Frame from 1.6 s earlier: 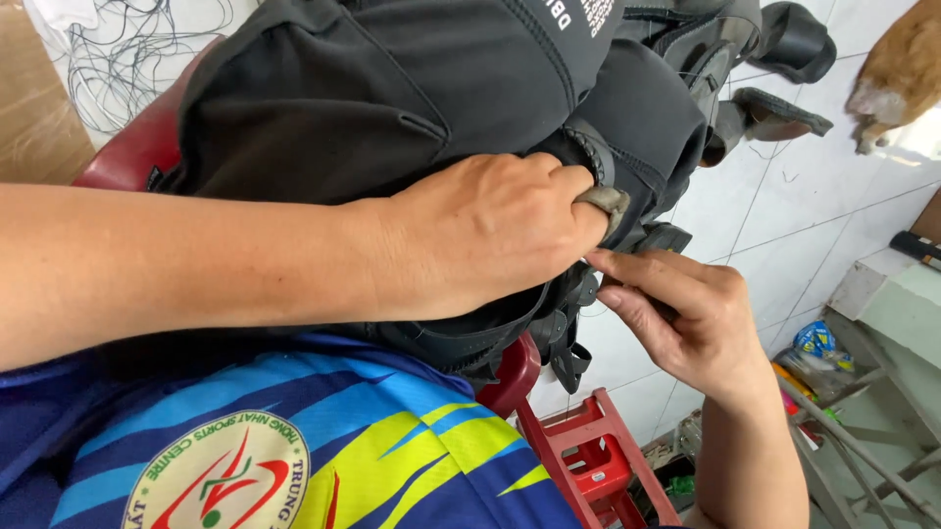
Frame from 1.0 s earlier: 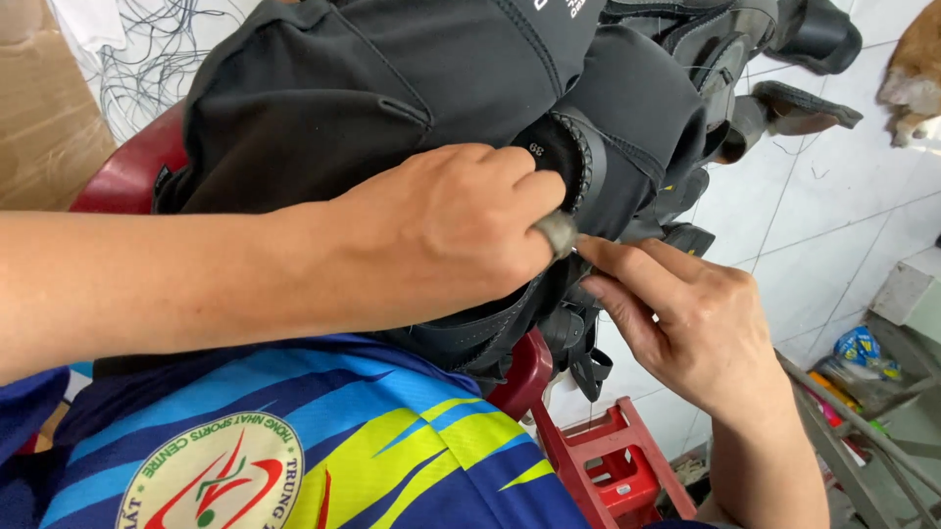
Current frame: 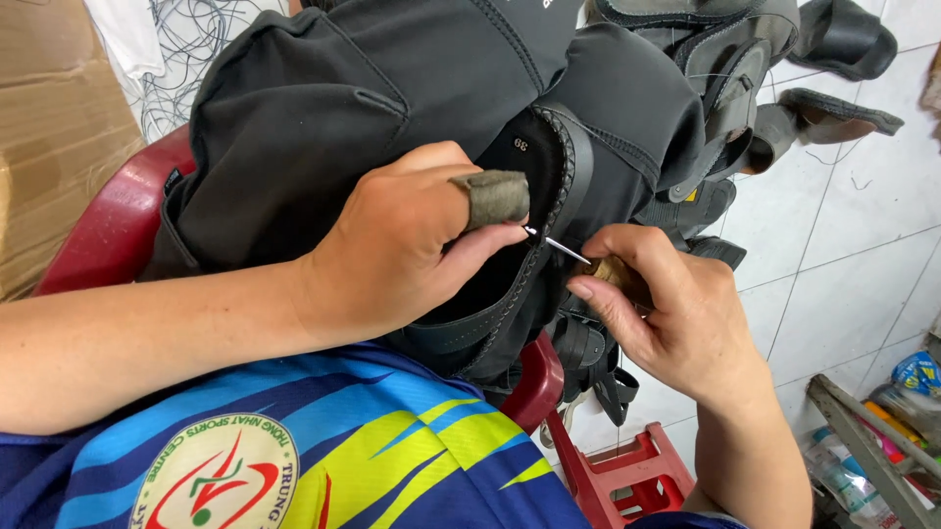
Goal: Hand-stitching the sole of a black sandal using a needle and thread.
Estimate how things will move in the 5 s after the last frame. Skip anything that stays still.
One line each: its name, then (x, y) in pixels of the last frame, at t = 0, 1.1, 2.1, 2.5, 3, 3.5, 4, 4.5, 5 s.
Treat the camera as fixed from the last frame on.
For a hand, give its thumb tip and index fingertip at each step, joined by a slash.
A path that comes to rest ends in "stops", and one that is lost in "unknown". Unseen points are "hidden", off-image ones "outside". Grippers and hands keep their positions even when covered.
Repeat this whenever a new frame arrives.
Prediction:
wooden-handled stitching awl: (597, 267) (621, 292) (623, 291) (607, 292) (593, 268) (595, 274) (550, 248) (551, 246) (566, 255)
black sandal marked 39: (500, 272) (500, 272) (494, 278) (498, 273) (504, 267) (496, 255) (494, 254) (479, 280) (471, 321)
left hand: (522, 226)/(471, 232) (519, 244)/(499, 237) (508, 210)/(465, 247) (503, 192)/(470, 240) (520, 222)/(483, 240) (473, 180)/(425, 197) (488, 271)/(483, 189) (518, 232)/(508, 197) (561, 237)/(483, 266)
right hand: (578, 288)/(595, 259) (588, 301)/(563, 244) (599, 313)/(571, 244) (595, 307)/(602, 261) (595, 282)/(585, 264) (599, 294)/(586, 245) (597, 289)/(567, 234) (577, 275)/(563, 242) (615, 285)/(609, 287)

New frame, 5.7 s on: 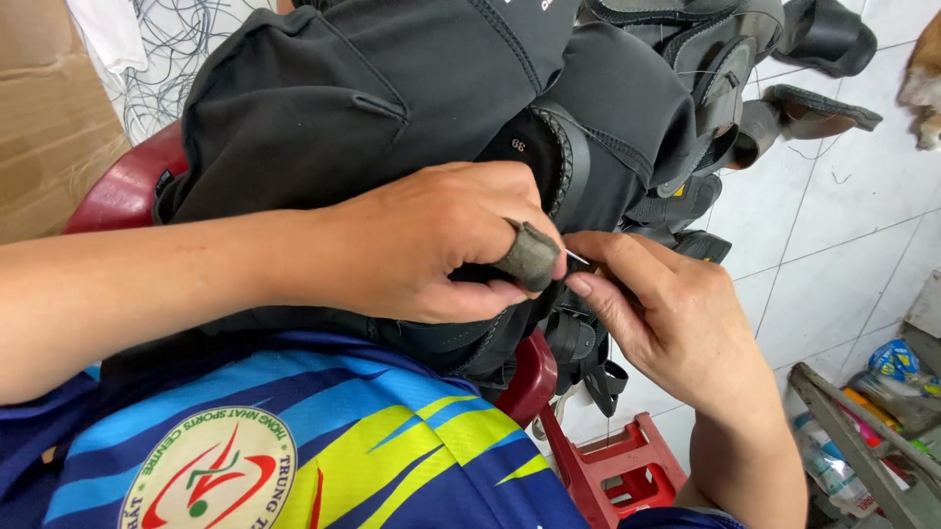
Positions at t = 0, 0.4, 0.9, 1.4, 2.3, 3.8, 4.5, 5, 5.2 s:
wooden-handled stitching awl: (591, 266) (594, 266) (595, 263) (594, 267) (635, 289) (584, 262) (590, 262) (597, 268) (597, 265)
thin black thread: hidden hidden (524, 231) (528, 230) hidden hidden hidden (521, 241) (517, 254)
left hand: (531, 289)/(532, 289) (533, 239)/(517, 230) (512, 233)/(498, 225) (518, 235)/(502, 223) (498, 209)/(461, 251) (513, 225)/(481, 247) (511, 244)/(476, 257) (493, 264)/(459, 251) (498, 260)/(473, 253)
right hand: (572, 281)/(571, 254) (577, 280)/(570, 254) (580, 280)/(598, 249) (573, 285)/(593, 233) (608, 293)/(575, 236) (584, 273)/(572, 258) (566, 277)/(543, 258) (579, 284)/(586, 261) (579, 280)/(585, 259)

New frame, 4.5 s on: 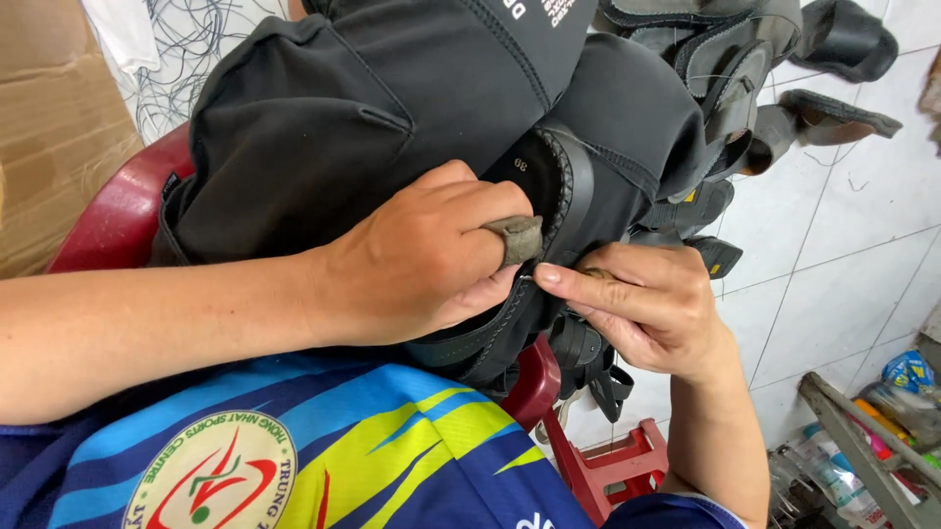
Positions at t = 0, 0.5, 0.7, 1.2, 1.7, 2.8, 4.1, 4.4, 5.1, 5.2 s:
wooden-handled stitching awl: (594, 275) (602, 280) (602, 278) (604, 283) (549, 349) (643, 289) (688, 289) (566, 262) (553, 248) (554, 247)
black sandal marked 39: (500, 279) (508, 273) (508, 273) (508, 273) (508, 273) (508, 273) (508, 273) (508, 273) (469, 259) (471, 265)
thin black thread: hidden (524, 251) (521, 263) hidden hidden (550, 259) (515, 254) (507, 253) stops
left hand: (514, 255)/(479, 268) (496, 275)/(462, 261) (501, 270)/(476, 263) (541, 296)/(493, 308) (516, 285)/(469, 278) (511, 285)/(513, 244) (545, 232)/(584, 187) (543, 177)/(527, 117) (546, 188)/(558, 144) (541, 184)/(558, 146)
right hand: (569, 289)/(546, 270) (583, 296)/(590, 272) (583, 292)/(589, 271) (583, 295)/(584, 273) (571, 323)/(540, 311) (574, 286)/(575, 263) (641, 294)/(639, 238) (605, 304)/(577, 250) (580, 282)/(563, 244) (580, 280)/(563, 246)

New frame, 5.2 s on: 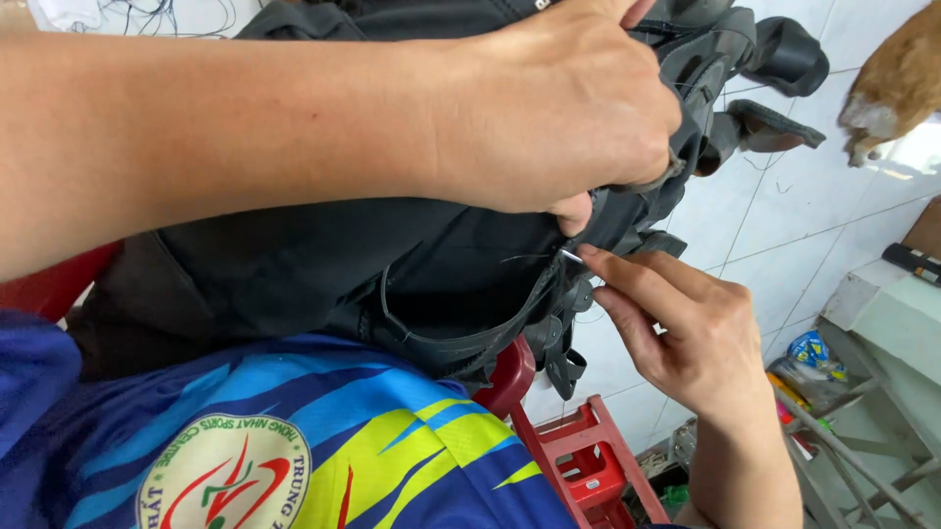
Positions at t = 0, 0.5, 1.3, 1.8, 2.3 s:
wooden-handled stitching awl: (576, 259) (577, 262) (607, 280) (612, 285) (609, 272)
black sandal marked 39: (493, 272) (493, 264) (514, 283) stops
thin black thread: (523, 259) (523, 259) (537, 249) (546, 242) (576, 259)
left hand: (560, 195)/(581, 160) (560, 206)/(579, 160) (555, 310)/(539, 311) (553, 257)/(546, 237) (573, 261)/(554, 220)
right hand: (600, 290)/(586, 258) (599, 288)/(589, 259) (602, 299)/(596, 257) (597, 301)/(609, 258) (630, 301)/(627, 256)

